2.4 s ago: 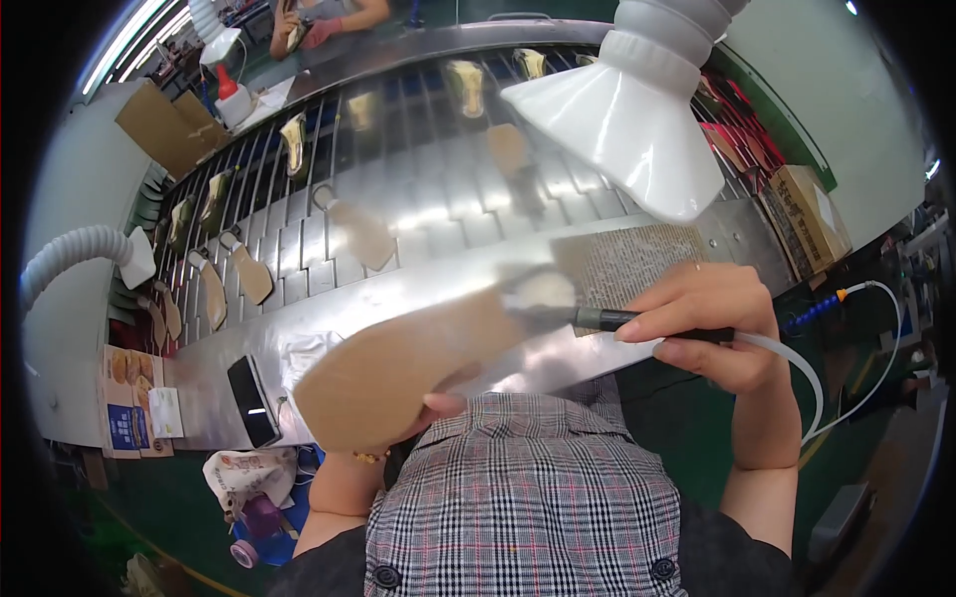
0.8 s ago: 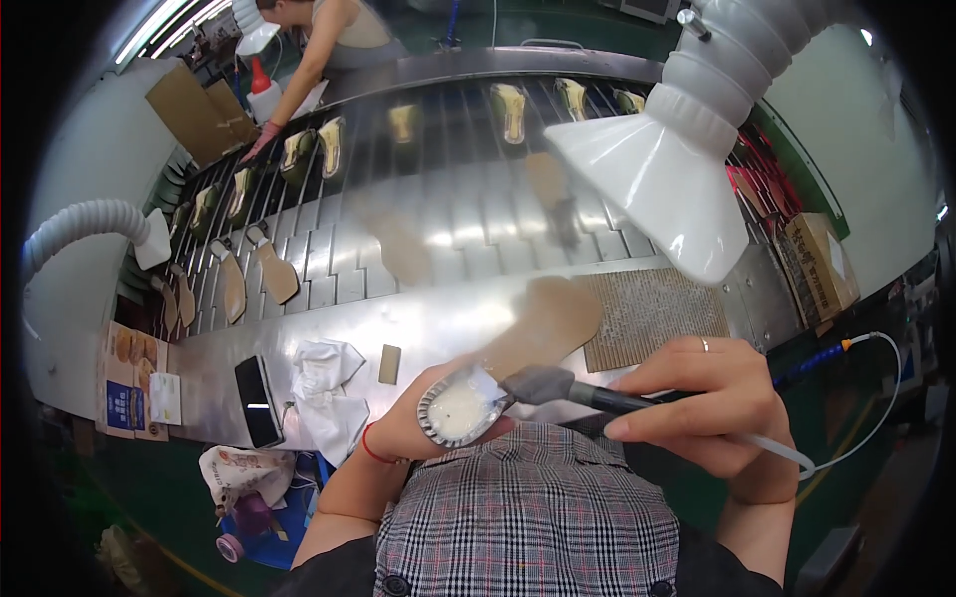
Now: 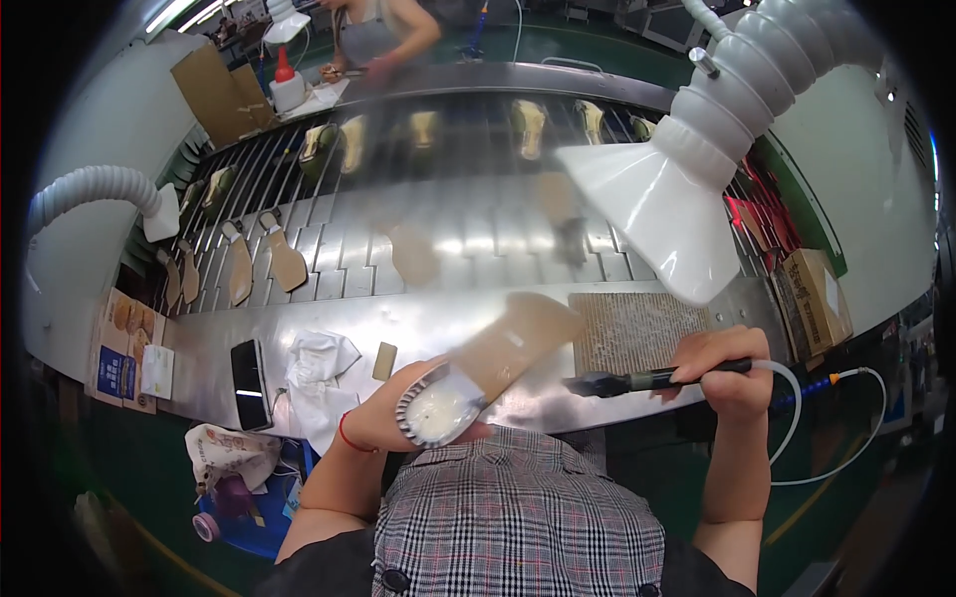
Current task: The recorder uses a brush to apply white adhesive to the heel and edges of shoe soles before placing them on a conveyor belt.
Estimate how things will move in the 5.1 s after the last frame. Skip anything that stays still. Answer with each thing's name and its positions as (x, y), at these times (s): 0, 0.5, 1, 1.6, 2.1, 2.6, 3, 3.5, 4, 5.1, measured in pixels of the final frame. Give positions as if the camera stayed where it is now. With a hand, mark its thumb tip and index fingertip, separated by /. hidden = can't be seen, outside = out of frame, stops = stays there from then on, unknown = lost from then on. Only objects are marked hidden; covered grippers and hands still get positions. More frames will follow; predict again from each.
black glue brush with hose: (650, 381) (528, 415) (560, 383) (651, 345) stops
tan shoe sole with heel: (490, 366) (448, 294) (478, 269) (510, 225) stops
left hand: (483, 457)/(491, 368) (478, 377)/(473, 329) (513, 340)/(501, 310) (515, 305)/(489, 264) (526, 331)/(509, 296) (524, 332)/(513, 300) unknown
right hand: (714, 393)/(681, 374) (559, 441)/(546, 408) (610, 372)/(579, 371) (633, 363)/(638, 347) (625, 370)/(640, 347) stops

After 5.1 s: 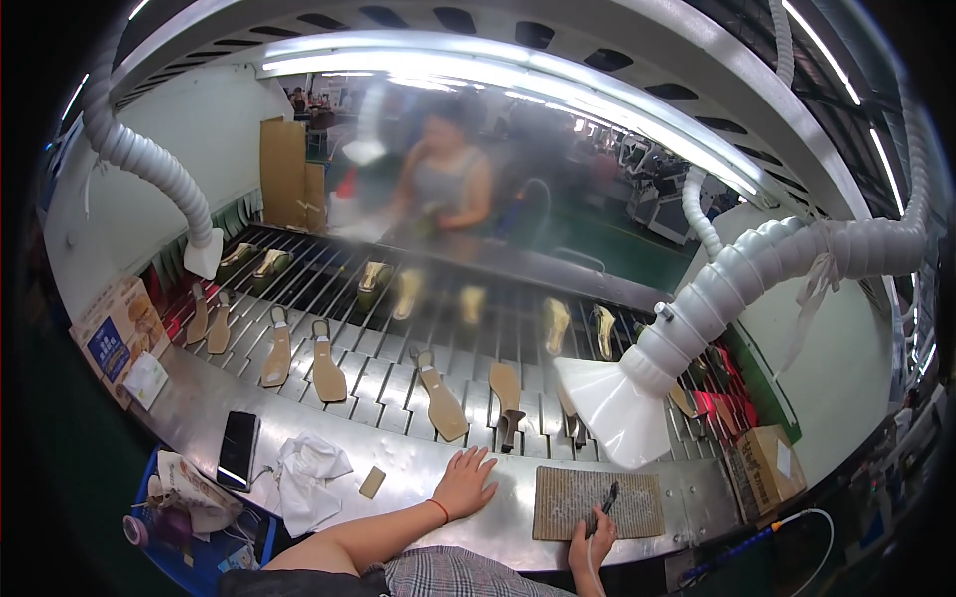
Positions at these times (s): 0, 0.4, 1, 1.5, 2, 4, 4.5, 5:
black glue brush with hose: (607, 508) (607, 509) (608, 510) (594, 506) (586, 499) (590, 503) (593, 505) (594, 512)
left hand: (495, 485)/(492, 459) (494, 486)/(492, 460) (487, 481)/(492, 462) (468, 477)/(479, 461) (503, 518)/(510, 506) outside unknown

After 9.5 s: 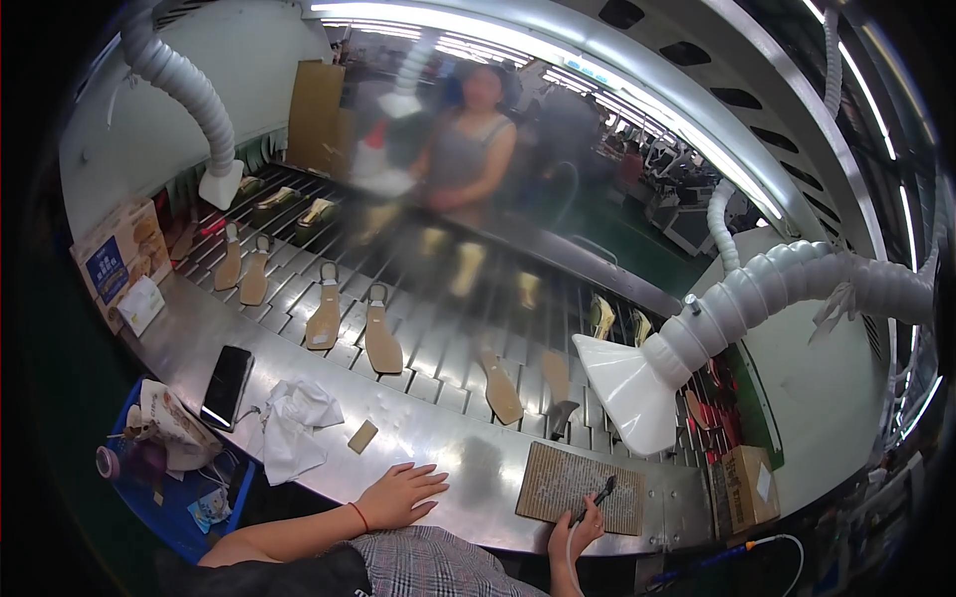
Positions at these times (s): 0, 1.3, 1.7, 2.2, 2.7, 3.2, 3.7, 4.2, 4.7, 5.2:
black glue brush with hose: (599, 498) (583, 496) (576, 495) (555, 531) (571, 503) (579, 493) stops
tan shoe sole with heel: (499, 385) (499, 385) (499, 385) (500, 383) (505, 370) (418, 477) stops
left hand: (433, 507)/(447, 487) (428, 507)/(443, 486) (432, 504)/(443, 478) (485, 393)/(473, 379) (508, 358)/(511, 353) (429, 456)/(459, 471) (423, 450)/(457, 468) (424, 455)/(456, 472) stops
right hand: (566, 518)/(584, 500) (554, 515)/(571, 499) (549, 507)/(565, 494) (552, 519)/(569, 505) (548, 518)/(559, 502) (549, 511)/(564, 495) (548, 506)/(564, 492) stops

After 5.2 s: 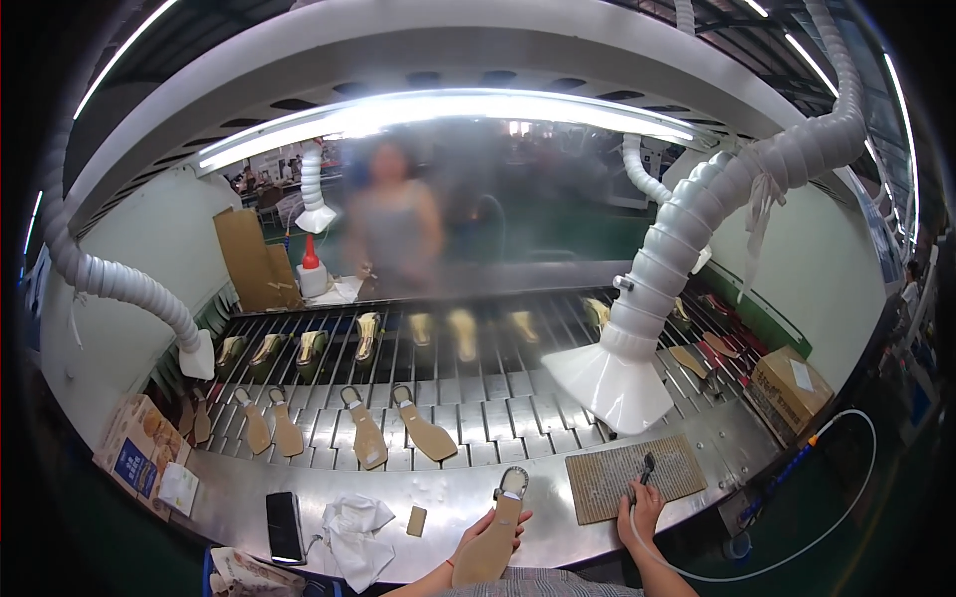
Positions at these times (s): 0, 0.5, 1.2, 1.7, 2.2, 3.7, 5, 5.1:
tan shoe sole with heel: (496, 534) (492, 531) (490, 532) (488, 533) (486, 533) (478, 535) (441, 533) (425, 528)
right hand: (623, 504)/(631, 486) (626, 503)/(634, 486) (624, 500)/(635, 483) (623, 500)/(634, 483) (623, 506)/(631, 489) (619, 510)/(627, 492) (632, 496)/(637, 478) (642, 494)/(647, 479)

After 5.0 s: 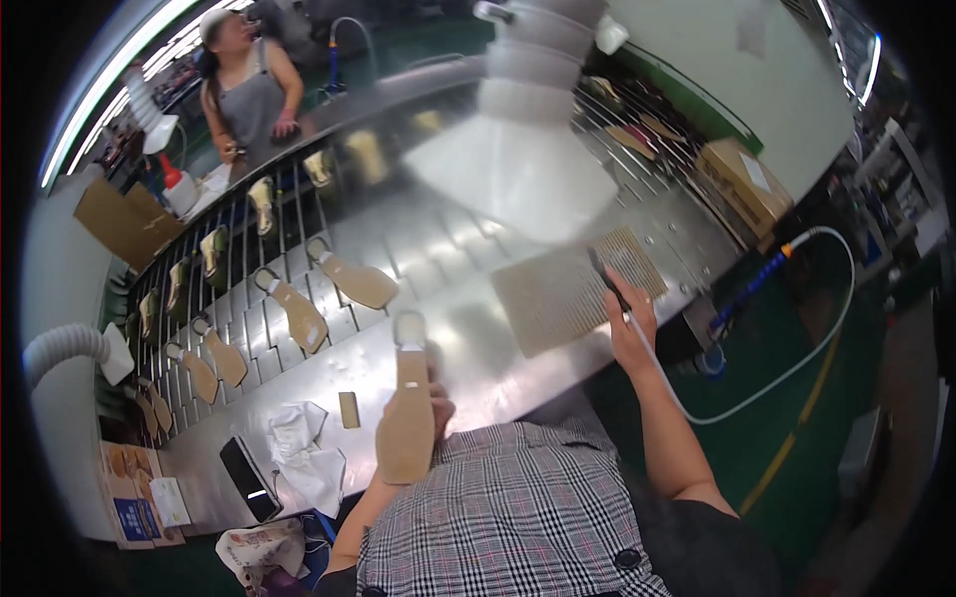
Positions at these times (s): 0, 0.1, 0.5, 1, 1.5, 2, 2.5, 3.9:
black glue brush with hose: (609, 281) (619, 287) (521, 331) (405, 459) (413, 472) (419, 455) (436, 469) (481, 407)
tan shoe sole with heel: (408, 406) (386, 407) (376, 362) (355, 364) (348, 360) (368, 358) (384, 353) (370, 412)
left hand: (400, 387)/(419, 364) (381, 389)/(399, 363) (349, 331)/(383, 295) (324, 357)/(329, 296) (299, 337)/(325, 285) (329, 329)/(379, 295) (339, 321)/(385, 287) (284, 354)/(396, 340)
right hand: (609, 299)/(609, 277) (620, 296)/(620, 276) (567, 318)/(529, 319) (451, 482)/(413, 462) (469, 495)/(422, 479) (480, 477)/(428, 467) (494, 480)/(453, 480) (542, 440)/(511, 423)

